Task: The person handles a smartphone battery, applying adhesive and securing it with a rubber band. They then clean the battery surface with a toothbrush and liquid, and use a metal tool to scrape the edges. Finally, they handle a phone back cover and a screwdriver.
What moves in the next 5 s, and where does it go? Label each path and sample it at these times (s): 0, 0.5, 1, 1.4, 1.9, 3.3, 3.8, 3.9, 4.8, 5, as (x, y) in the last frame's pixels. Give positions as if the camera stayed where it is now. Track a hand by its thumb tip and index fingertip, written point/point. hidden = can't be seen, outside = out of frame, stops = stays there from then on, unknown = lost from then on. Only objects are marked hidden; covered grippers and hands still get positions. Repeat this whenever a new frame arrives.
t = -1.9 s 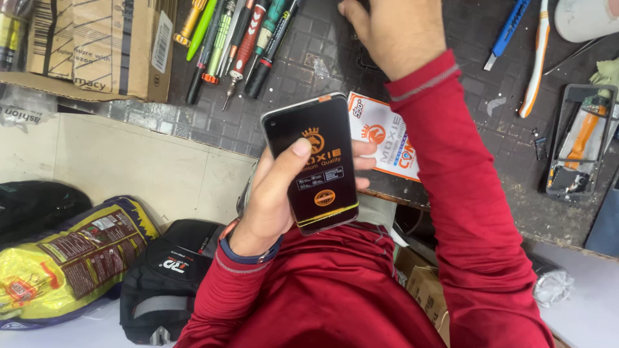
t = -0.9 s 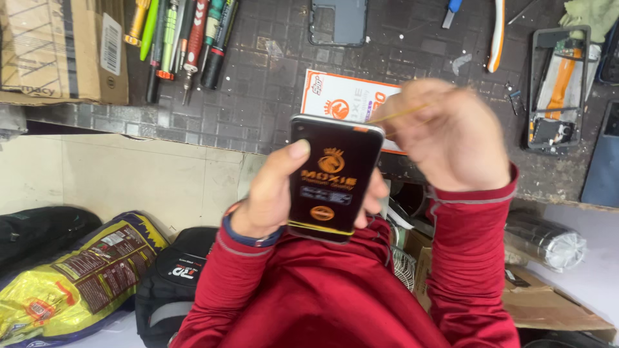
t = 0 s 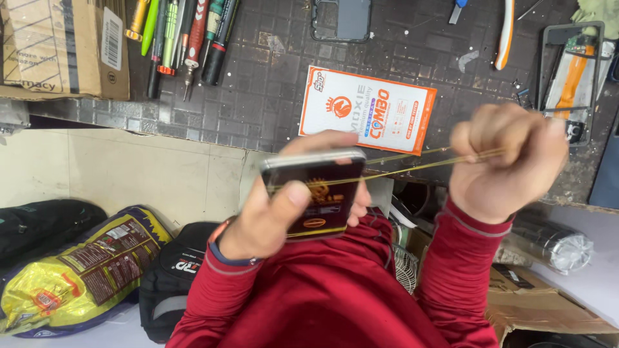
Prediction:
smartphone with Moxie screen film: (315, 193) (351, 220) (364, 200) (345, 196) (347, 198) (342, 205) (342, 203) (343, 204) (365, 219) (379, 196)
yellow rubber band: (397, 170) (385, 231) (371, 198) (359, 168) (363, 170) (352, 176) (346, 171) (345, 170) (363, 210) (374, 203)
left hand: (305, 191)/(348, 150) (385, 243)/(388, 175) (380, 220)/(380, 175) (337, 175)/(371, 149) (336, 161)/(385, 169) (343, 169)/(377, 194) (329, 155)/(374, 202) (329, 155)/(375, 199) (368, 228)/(388, 195) (376, 209)/(391, 177)
right hand: (544, 126)/(496, 152) (450, 204)/(424, 186) (384, 206)/(398, 199) (391, 181)/(402, 140) (396, 172)/(413, 145) (355, 164)/(347, 148) (344, 163)/(347, 157) (343, 151)/(349, 149) (366, 208)/(376, 193) (358, 211)/(365, 185)

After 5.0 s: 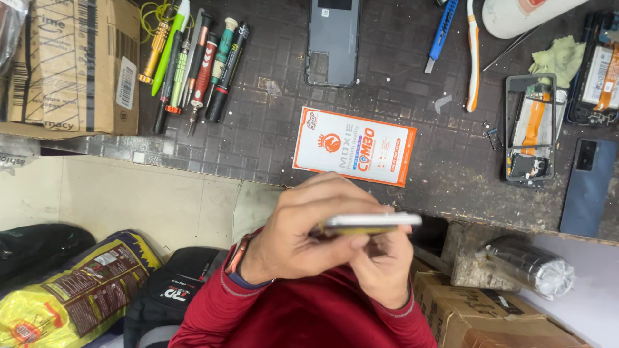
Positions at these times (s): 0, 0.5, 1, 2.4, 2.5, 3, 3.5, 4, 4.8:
smartphone with Moxie screen film: (368, 224) (338, 166) (345, 153) stops
yellow rubber band: (363, 231) (378, 152) (385, 162) (391, 158) stops
orange and white toothbrush: (474, 50) (474, 50) (474, 50) (355, 203) (331, 207) (344, 198) (361, 209) (377, 213) (383, 212)
white plastic cleaner bottle: (527, 10) (527, 10) (527, 10) (527, 10) (527, 10) outside (584, 37) (564, 102) (524, 122)
left hand: (364, 238)/(377, 209) (374, 158)/(383, 127) (368, 174)/(384, 132) (349, 213)/(359, 213) (335, 211)/(343, 222) (342, 215)/(363, 204) (364, 227)/(389, 200) (379, 236)/(403, 201) (390, 234)/(412, 203)
right hand: (348, 238)/(355, 212) (351, 218)/(364, 194) (460, 187)/(467, 181) (355, 238)/(340, 250) (350, 245)/(345, 251) outside (507, 64)/(591, 26) (498, 110)/(486, 127) (506, 117)/(488, 125)

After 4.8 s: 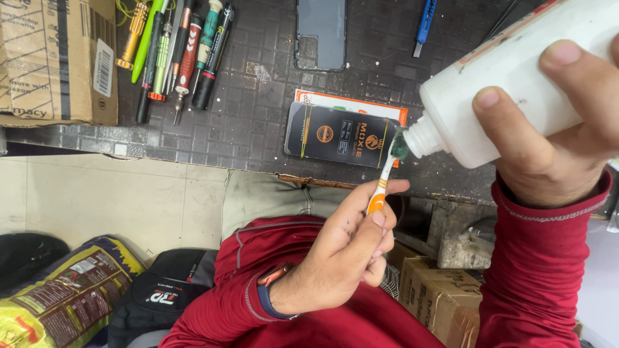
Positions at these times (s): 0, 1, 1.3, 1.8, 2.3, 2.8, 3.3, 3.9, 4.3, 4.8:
orange and white toothbrush: (379, 193) (377, 189) (364, 190) (319, 198) (307, 198) (395, 232) (424, 231) (398, 186) (395, 189) (397, 185)
white plastic cleaner bottle: (527, 85) (517, 77) (495, 64) hidden hidden hidden hidden hidden hidden hidden
left hand: (384, 218)/(404, 187) (384, 213)/(405, 183) (370, 217)/(393, 187) (326, 209)/(350, 191) (314, 211)/(328, 188) (381, 257)/(378, 246) (359, 187)/(376, 114) (362, 182)/(380, 117) (365, 186)/(382, 119) (360, 187)/(379, 123)
right hand: (491, 98)/(479, 102) (478, 91)/(489, 98) (457, 86)/(531, 34) unknown

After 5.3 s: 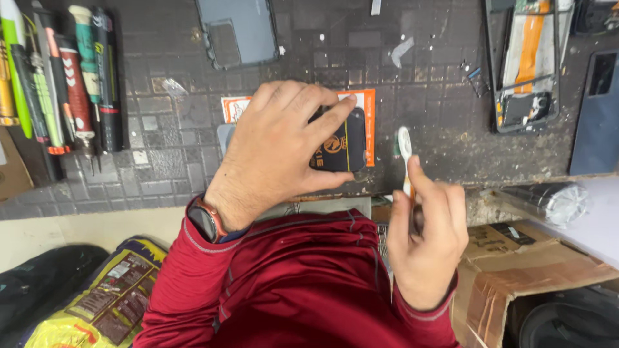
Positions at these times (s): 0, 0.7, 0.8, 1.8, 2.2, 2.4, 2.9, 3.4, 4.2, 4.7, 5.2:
smartphone with Moxie screen film: (292, 145) (289, 146) (289, 145) (288, 144) (289, 144) (289, 143) (289, 143) (276, 137) (277, 149) stops
yellow rubber band: (347, 144) (344, 144) (345, 144) (344, 143) (344, 144) (345, 142) (344, 143) (317, 179) hidden hidden hidden
orange and white toothbrush: (410, 188) (377, 192) (377, 188) (374, 182) (392, 183) (381, 179) (402, 193) (402, 181) (383, 202) (379, 211) (382, 209)
left hand: (343, 178)/(348, 100) (339, 177)/(345, 104) (338, 176)/(344, 101) (336, 175)/(342, 102) (337, 176)/(343, 102) (338, 175)/(345, 101) (337, 174)/(341, 100) (334, 171)/(341, 109) (335, 183)/(342, 132) (332, 189)/(344, 132) (333, 184)/(342, 130)
right hand: (399, 194)/(411, 161) (371, 193)/(374, 158) (370, 192)/(372, 158) (366, 191)/(370, 157) (388, 193)/(395, 156) (379, 188)/(380, 152) (401, 199)/(410, 164) (392, 179)/(392, 164) (373, 193)/(364, 187) (373, 197)/(363, 193) (376, 197)/(367, 191)

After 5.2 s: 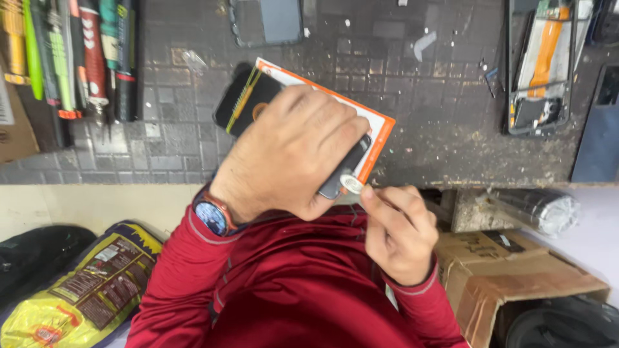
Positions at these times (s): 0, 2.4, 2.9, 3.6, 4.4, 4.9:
smartphone with Moxie screen film: (293, 130) (296, 116) stops
orange and white toothbrush: (385, 205) (434, 8) (434, 8) (434, 8) (434, 8) hidden
metal tweezers: hidden hidden (461, 161) (449, 166) (436, 170) (438, 171)
left hand: (341, 175)/(356, 121) (371, 186)/(366, 95) (374, 192)/(368, 97) (373, 191)/(369, 99) (371, 186)/(368, 96) (371, 185)/(368, 96)
right hand: (380, 193)/(373, 185) (567, 8)/outside (399, 146)/(414, 139) (386, 149)/(398, 146) (383, 144)/(394, 143) (383, 144)/(394, 143)

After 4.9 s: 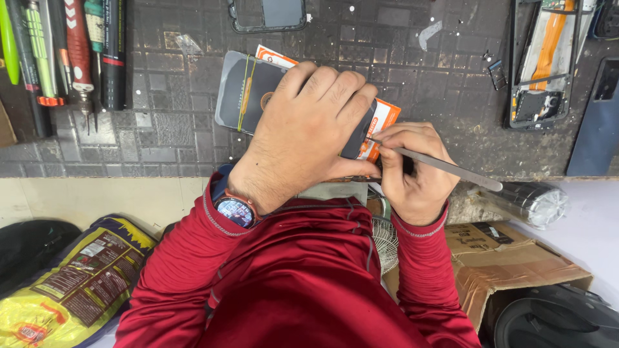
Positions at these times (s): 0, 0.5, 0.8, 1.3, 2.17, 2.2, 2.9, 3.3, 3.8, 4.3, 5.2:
metal tweezers: (437, 163) (439, 159) (448, 139) (447, 120) (448, 115) (447, 115) (444, 112) (448, 110) (444, 115) stops
right hand: (382, 136)/(393, 136) (382, 134)/(392, 134) (387, 130)/(396, 127) (386, 127)/(390, 123) (387, 124)/(391, 119) (388, 124)/(392, 119) (378, 125)/(382, 124) (386, 123)/(390, 120) (374, 128)/(381, 125) (376, 127)/(381, 127) (378, 124)/(382, 122)

